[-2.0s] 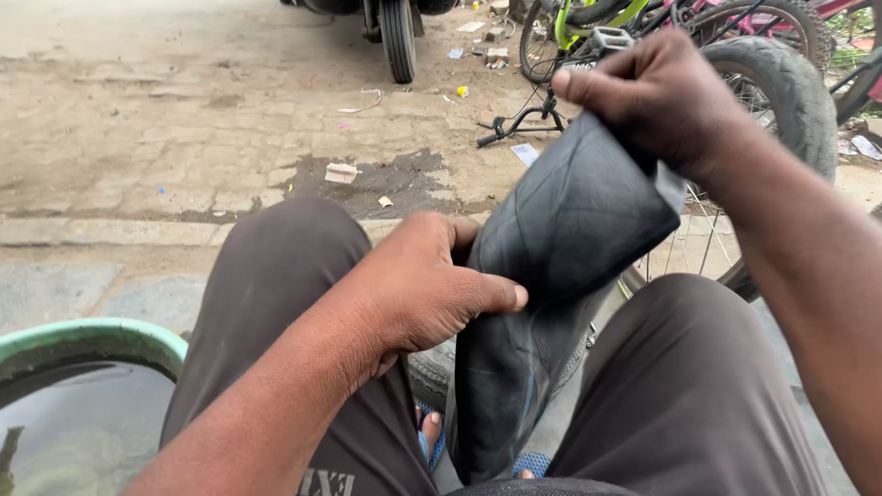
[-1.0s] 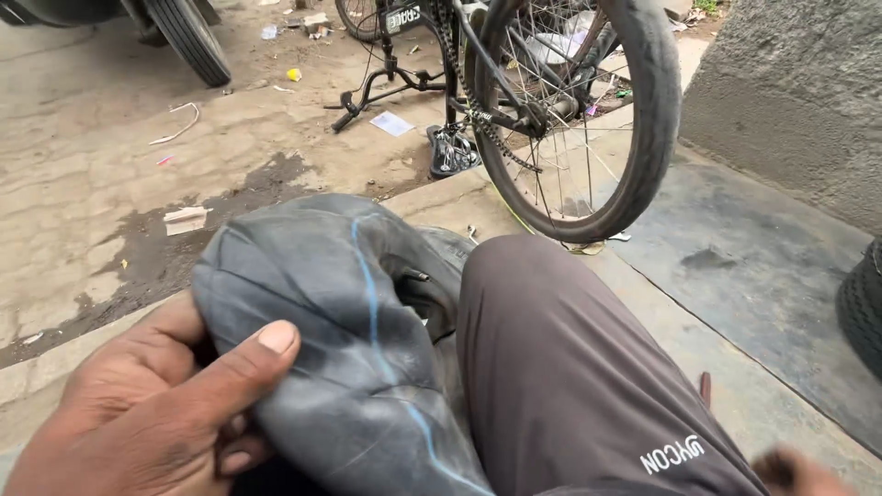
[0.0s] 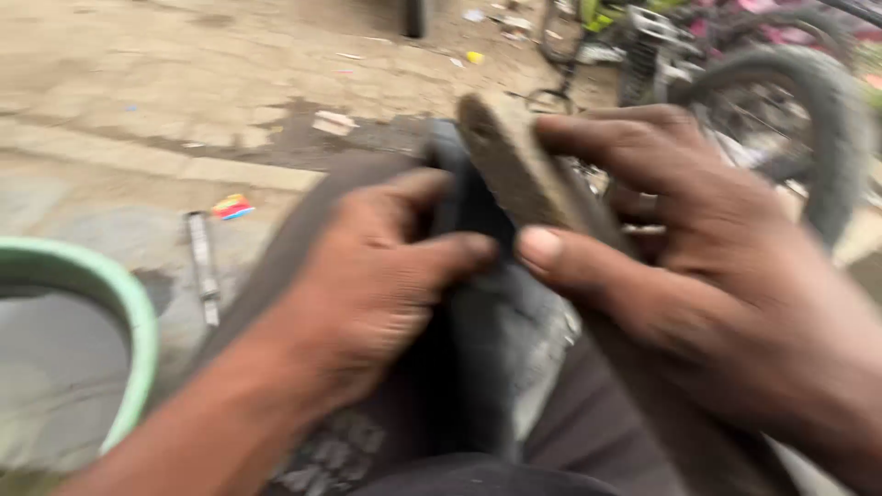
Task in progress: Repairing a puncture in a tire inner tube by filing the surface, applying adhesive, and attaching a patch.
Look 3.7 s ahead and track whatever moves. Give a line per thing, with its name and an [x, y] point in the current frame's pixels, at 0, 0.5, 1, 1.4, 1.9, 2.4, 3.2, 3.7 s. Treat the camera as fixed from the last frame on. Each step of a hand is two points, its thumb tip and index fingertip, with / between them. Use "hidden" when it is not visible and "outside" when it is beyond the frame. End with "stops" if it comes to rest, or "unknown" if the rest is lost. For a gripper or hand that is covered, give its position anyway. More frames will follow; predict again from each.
black rubber inner tube: [499, 303] [450, 273] [452, 295] [449, 267] [450, 276] [459, 289] [434, 266] [436, 265]
long flat brown file: [606, 296] [521, 244] [495, 177] [522, 248] [497, 184] [474, 93] [520, 265] [498, 191]
left hand: [493, 240]/[509, 205] [456, 218]/[479, 176] [461, 245]/[480, 198] [454, 211]/[478, 179] [457, 231]/[472, 193] [454, 230]/[469, 172] [440, 210]/[452, 144] [445, 205]/[459, 143]
right hand: [559, 212]/[581, 104] [464, 135]/[487, 53] [463, 88]/[484, 41] [468, 181]/[472, 91] [450, 83]/[466, 27] [456, 26]/outside [457, 79]/[471, 36] [460, 76]/[484, 27]

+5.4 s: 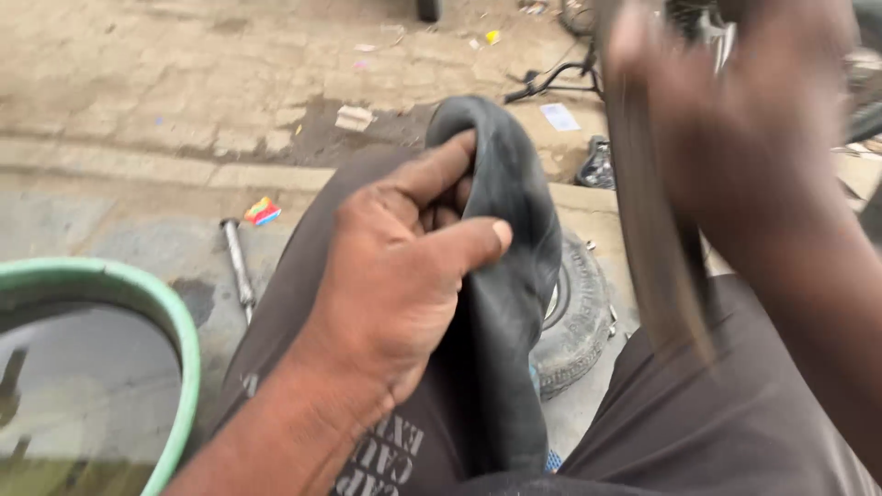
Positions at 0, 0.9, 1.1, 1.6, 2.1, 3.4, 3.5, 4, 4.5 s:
black rubber inner tube: [504, 276] [499, 298] [493, 302] [494, 311] [515, 317] [464, 283] [484, 295] [478, 288] [479, 308]
long flat brown file: [648, 152] [626, 88] [560, 278] [533, 208] [520, 134] [550, 259] [549, 271] [730, 175] [633, 129]
left hand: [504, 232]/[488, 142] [493, 262]/[515, 212] [495, 268]/[525, 223] [493, 271]/[510, 184] [508, 277]/[527, 175] [430, 225]/[440, 195] [483, 225]/[472, 229] [472, 236]/[482, 209] [473, 262]/[481, 210]
right hand: [677, 62]/[655, 31] [620, 45]/[636, 33] [517, 190]/[538, 111] [501, 99]/[517, 38] [491, 39]/outside [512, 174]/[508, 130] [512, 186]/[503, 143] [710, 113]/[731, 54] [616, 21]/[624, 1]

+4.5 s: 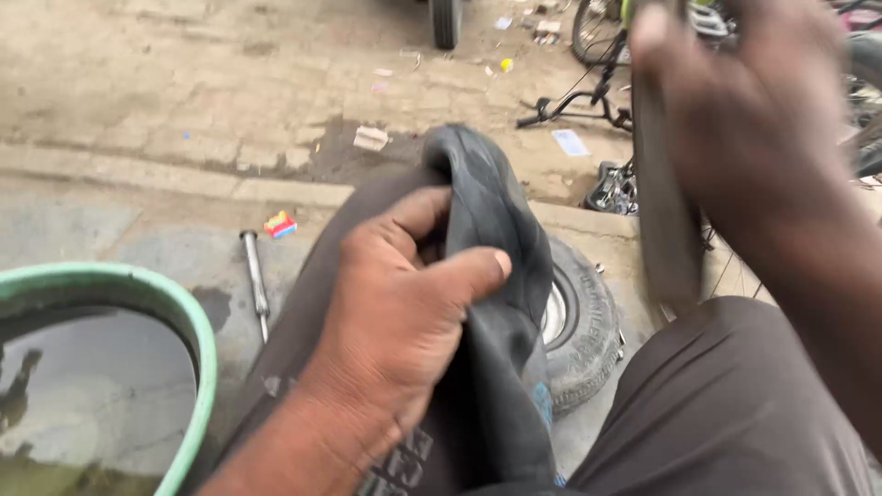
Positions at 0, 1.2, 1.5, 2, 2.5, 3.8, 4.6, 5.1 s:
black rubber inner tube: [503, 303] [528, 318] [500, 283] [490, 289] [507, 302] [502, 303] [536, 308] [530, 302]
long flat brown file: [664, 138] [557, 140] [603, 302] [571, 303] [586, 312] [653, 202] [560, 57] [599, 34]
left hand: [501, 257]/[510, 208] [541, 266]/[558, 217] [507, 229]/[518, 168] [498, 237]/[510, 153] [510, 268]/[539, 221] [496, 273]/[512, 178] [527, 304]/[535, 207] [525, 293]/[531, 183]
right hand: [655, 31]/[663, 14] [537, 57]/[559, 14] [584, 283]/[625, 166] [538, 259]/[581, 146] [545, 236]/[580, 155] [661, 86]/[678, 61] outside outside

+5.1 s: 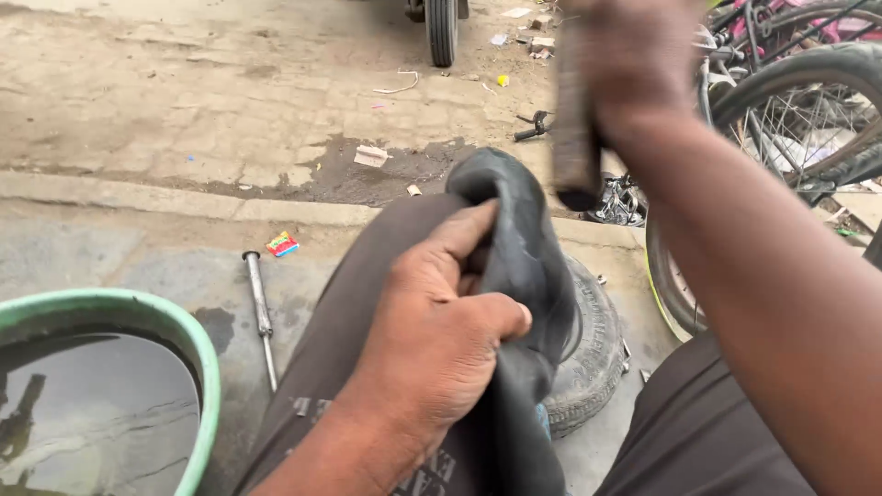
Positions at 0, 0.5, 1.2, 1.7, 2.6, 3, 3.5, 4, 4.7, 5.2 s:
black rubber inner tube: [526, 328] [512, 335] [496, 316] [501, 321] [506, 339] [507, 333] [516, 328] [502, 332] [522, 347] [530, 354]
long flat brown file: [576, 69] [571, 91] [577, 338] [579, 326] [581, 350] [624, 201] [637, 241] [620, 294] [539, 211] [541, 184]
left hand: [521, 319]/[521, 212] [511, 310]/[496, 213] [493, 266]/[511, 234] [504, 262]/[510, 229] [508, 286]/[511, 233] [505, 303]/[506, 234] [513, 301]/[514, 231] [500, 303]/[499, 233] [526, 292]/[538, 267] [540, 304]/[551, 282]
right hand: outside [601, 30]/[608, 45] [538, 290]/[556, 202] [538, 255]/[561, 176] [563, 189]/[570, 127] [616, 138]/[637, 86] [638, 153]/[655, 77] [583, 198]/[615, 130] [519, 130]/[542, 72] [523, 109]/[548, 63]

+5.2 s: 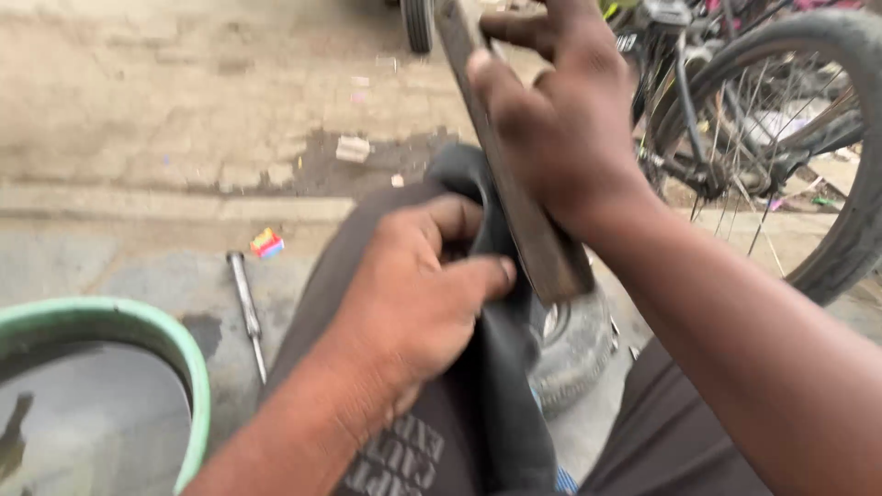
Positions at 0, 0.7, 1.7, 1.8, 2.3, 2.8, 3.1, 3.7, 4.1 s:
black rubber inner tube: [503, 324] [479, 301] [482, 302] [483, 304] [498, 288] [473, 279] [475, 282] [497, 305] [477, 305]
long flat brown file: [510, 145] [592, 127] [584, 258] [551, 313] [561, 279] [556, 272] [543, 285] [510, 135] [506, 187]
left hand: [512, 272]/[523, 248] [472, 258]/[484, 235] [480, 255]/[483, 213] [485, 249]/[488, 208] [499, 239]/[497, 211] [449, 225]/[447, 213] [484, 235]/[488, 211] [501, 267]/[509, 225] [487, 268]/[499, 216]
right hand: [486, 61]/[512, 8] [591, 61]/[601, 18] [550, 115]/[576, 60] [503, 218]/[537, 137] [507, 166]/[542, 80] [525, 175]/[511, 148] [516, 183]/[514, 149] [469, 59]/[486, 13] [456, 110]/[463, 34]

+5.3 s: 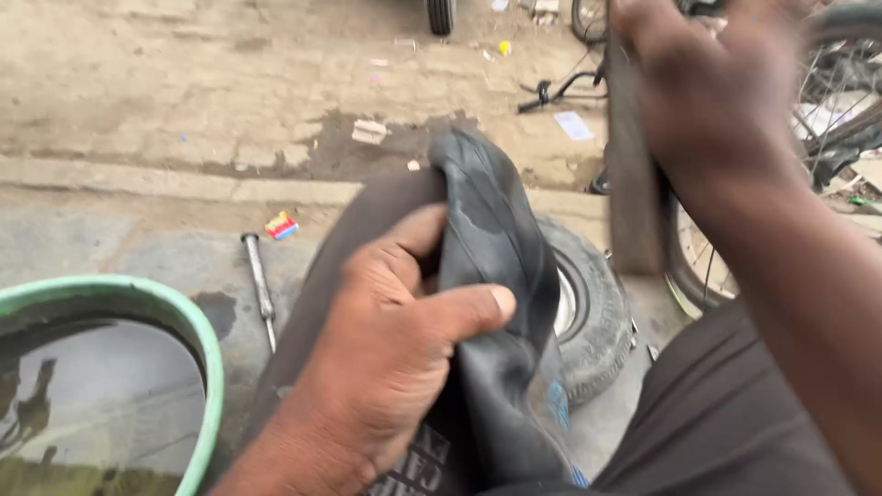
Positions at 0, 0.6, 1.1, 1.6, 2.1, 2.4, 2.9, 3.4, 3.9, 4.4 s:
black rubber inner tube: [503, 310] [487, 298] [489, 313] [487, 311] [507, 318] [536, 323] [531, 323] [518, 335] [505, 312] [501, 321]
long flat brown file: [634, 117] [594, 303] [589, 310] [573, 322] [592, 317] [584, 88] [587, 121] [610, 140] [645, 141] [631, 189]
left hand: [501, 300]/[520, 234] [497, 290]/[517, 208] [500, 306]/[497, 198] [502, 300]/[503, 183] [499, 283]/[512, 212] [524, 311]/[525, 225] [513, 316]/[520, 225] [494, 319]/[498, 231] [487, 307]/[498, 253] [487, 320]/[504, 290]
right hand: [638, 24]/[658, 29] [572, 186]/[622, 83] [550, 277]/[573, 165] [534, 290]/[561, 175] [548, 273]/[577, 151] [570, 17]/outside [573, 34]/outside [597, 46]/[626, 11] [632, 50]/[668, 29] [610, 105]/[630, 34]

